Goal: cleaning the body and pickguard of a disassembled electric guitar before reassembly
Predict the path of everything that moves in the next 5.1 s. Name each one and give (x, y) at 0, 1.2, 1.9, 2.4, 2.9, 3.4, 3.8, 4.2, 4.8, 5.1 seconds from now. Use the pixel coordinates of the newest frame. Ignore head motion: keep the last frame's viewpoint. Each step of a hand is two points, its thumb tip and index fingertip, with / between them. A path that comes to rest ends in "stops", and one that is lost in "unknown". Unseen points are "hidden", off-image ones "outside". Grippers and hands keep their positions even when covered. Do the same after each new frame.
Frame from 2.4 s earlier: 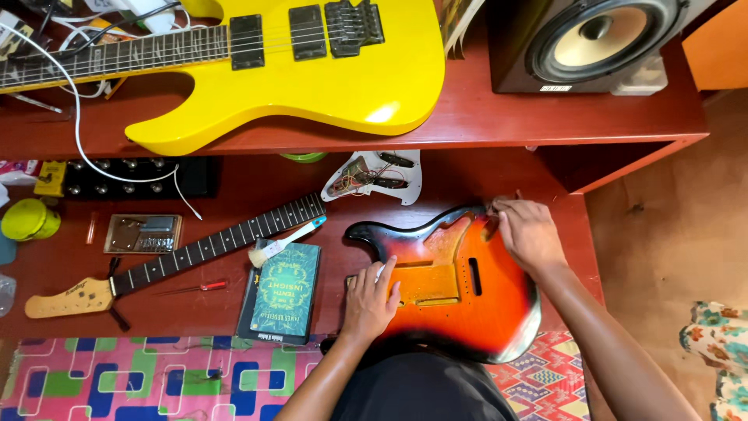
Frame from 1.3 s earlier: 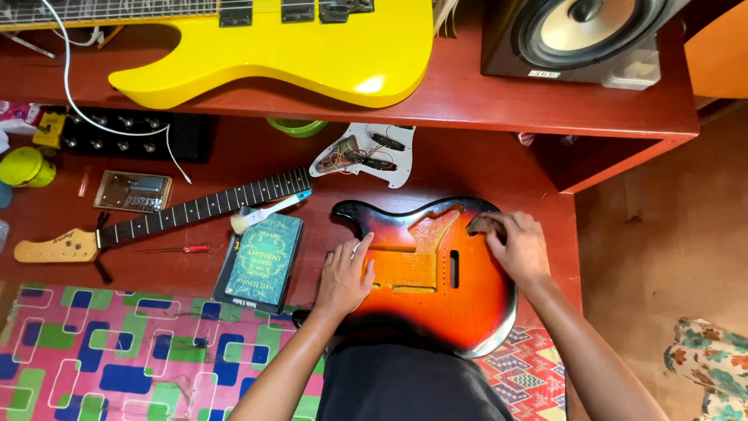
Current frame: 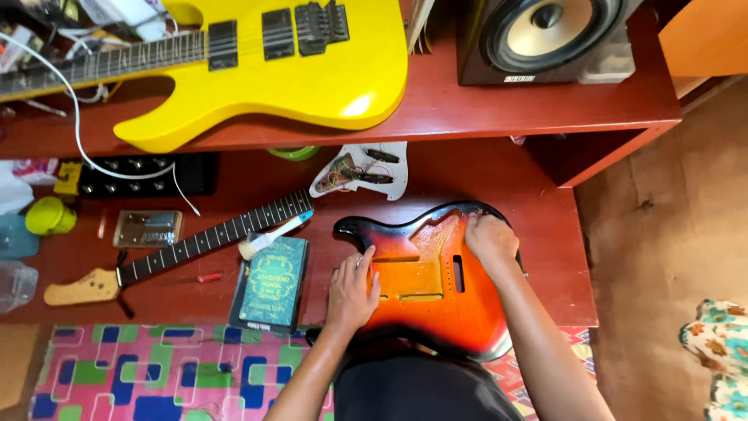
small brown cleaning rag: (477, 215) (400, 296) (430, 277) (435, 285) (394, 289) (395, 285) (388, 291) (321, 282) (228, 270) (225, 271)
small white spray bottle: (361, 261) (353, 255) (352, 256) (352, 254) (351, 253) (350, 255) (352, 255) (295, 279) (204, 267) (201, 262)
left hand: (375, 274)/(374, 247) (351, 273)/(355, 243) (354, 273)/(354, 242) (352, 270)/(353, 240) (348, 266)/(354, 238) (346, 268)/(351, 240) (350, 270)/(350, 243) (288, 289)/(293, 262) (197, 276)/(193, 266) (196, 263)/(197, 248)
right hand: (471, 215)/(478, 230) (398, 313)/(397, 303) (427, 295)/(435, 294) (424, 294)/(430, 293) (385, 298)/(392, 289) (376, 294)/(380, 298) (375, 309)/(376, 298) (377, 313)/(377, 306) (215, 299)/(220, 288) (249, 305)/(250, 302)

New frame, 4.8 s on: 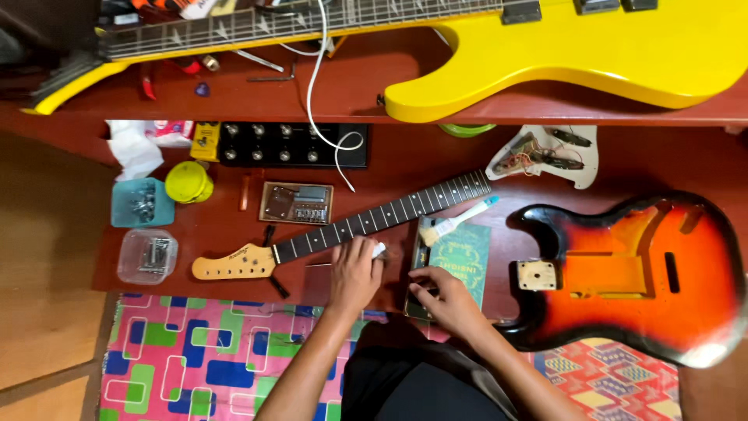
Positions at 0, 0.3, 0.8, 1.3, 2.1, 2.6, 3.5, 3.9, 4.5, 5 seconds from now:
white pickguard with pickups and wiring: (549, 153) (549, 153) (549, 153) (549, 153) (541, 155) (560, 161) (623, 265) (634, 264) (622, 265) (643, 253)
white brush with teal tip: (457, 219) (457, 219) (457, 219) (457, 219) (457, 219) (457, 219) (457, 219) (457, 219) (474, 244) outside
left hand: (378, 260)/(376, 249) (374, 245)/(375, 229) (392, 253)/(350, 222) (502, 257)/(497, 239) (487, 171)/(482, 155) (501, 174)/(503, 159) (563, 309)/(553, 286) (484, 295)/(486, 284) (442, 276)/(440, 257) (624, 278)/(628, 246)
right hand: (413, 288)/(410, 274) (448, 297)/(444, 292) (482, 298)/(493, 277) (527, 295)/(531, 274) (579, 182)/(582, 173) (610, 164)/(600, 165) (674, 296)/(676, 293) (655, 285)/(654, 279) (497, 257)/(495, 248) outside

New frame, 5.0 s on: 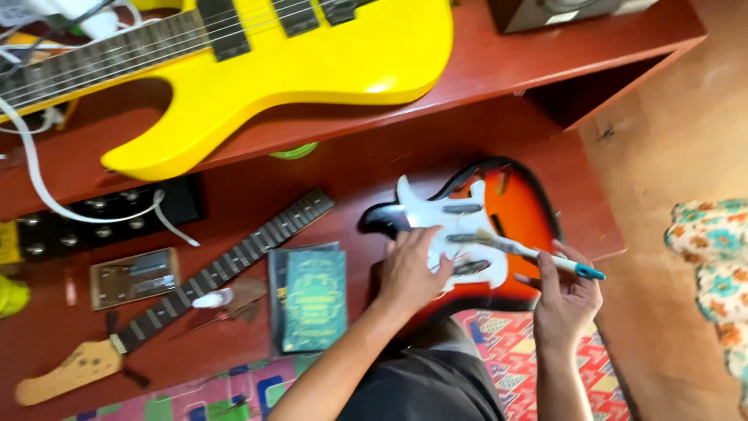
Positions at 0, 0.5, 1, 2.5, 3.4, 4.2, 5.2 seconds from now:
white brush with teal tip: (535, 254) (534, 214) (518, 213) (529, 163) (455, 174) (438, 190) (504, 215)
left hand: (445, 261)/(442, 229) (473, 222)/(449, 221) (466, 221)/(451, 223) (461, 230)/(447, 214) (468, 235)/(455, 218) (465, 237)/(458, 217) (464, 237)/(450, 210)
right hand: (543, 254)/(554, 247) (526, 212)/(533, 213) (515, 210)/(513, 210) (531, 161)/(527, 160) (450, 170)/(445, 171) (431, 188)/(424, 185) (499, 215)/(488, 220)

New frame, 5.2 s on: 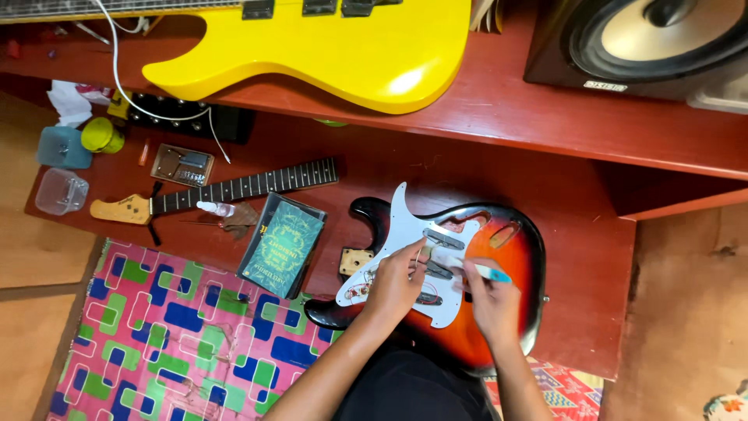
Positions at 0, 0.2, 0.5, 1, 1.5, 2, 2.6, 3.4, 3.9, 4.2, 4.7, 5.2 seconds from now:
white pickguard with pickups and wiring: (415, 264) (415, 265) (416, 266) (411, 266) (412, 263) (409, 265) (414, 265) (399, 264) (392, 265) (391, 266) stops
white brush with teal tip: (470, 267) (478, 275) (503, 315) (478, 330) (473, 303) (497, 300) (466, 346) (365, 346) (378, 344) (372, 345) (339, 349) (322, 351)
left hand: (422, 266)/(425, 236) (422, 267)/(425, 237) (424, 270)/(429, 240) (416, 299)/(426, 292) (419, 289)/(426, 278) (416, 281)/(417, 258) (402, 299)/(408, 288) (365, 294)/(358, 288) (361, 294)/(367, 286) (364, 295)/(369, 286) (363, 291)/(366, 283) (349, 286)/(356, 266)
right hand: (469, 265)/(461, 264) (484, 275)/(478, 274) (510, 317)/(505, 316) (481, 324)/(477, 326) (472, 298)/(472, 302) (508, 297)/(502, 297) (473, 346)/(469, 347) (355, 368)/(352, 350) (370, 358)/(369, 347) (364, 352)/(364, 345) (334, 353)/(332, 343) (315, 355)/(314, 344)

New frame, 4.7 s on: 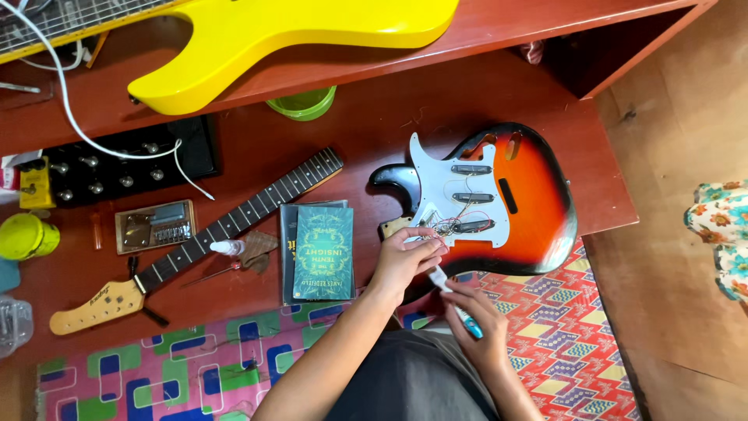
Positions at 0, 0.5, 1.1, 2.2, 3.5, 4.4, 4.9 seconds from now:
white pickguard with pickups and wiring: (456, 199) (452, 198) (455, 203) (451, 211) (455, 218) (449, 225) (467, 211)
white brush with teal tip: (451, 297) (438, 306) (441, 234) (443, 165) (437, 151) (493, 179) (540, 207)
left hand: (437, 240)/(432, 234) (418, 246)/(418, 222) (386, 262)/(371, 237) (412, 261)/(408, 251) (402, 278)/(405, 264) (404, 288)/(403, 275) (443, 226)/(442, 226)
right hand: (448, 305)/(442, 295) (433, 315)/(427, 305) (439, 236)/(438, 234) (431, 185)/(424, 178) (427, 164)/(420, 170) (476, 183)/(472, 175) (521, 204)/(526, 205)

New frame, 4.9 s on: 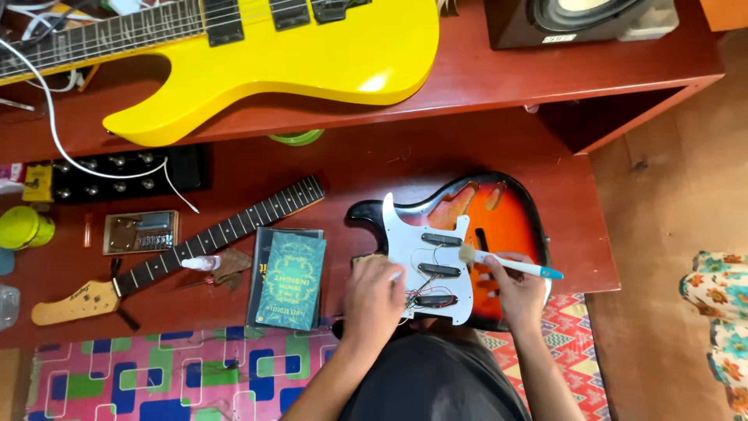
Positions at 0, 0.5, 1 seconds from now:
white brush with teal tip: (508, 263) (492, 259) (475, 252)
left hand: (402, 274)/(402, 273) (440, 267)/(440, 266) (443, 250)/(420, 247)
right hand: (489, 258)/(497, 258) (474, 258)/(477, 256) (459, 254)/(461, 250)

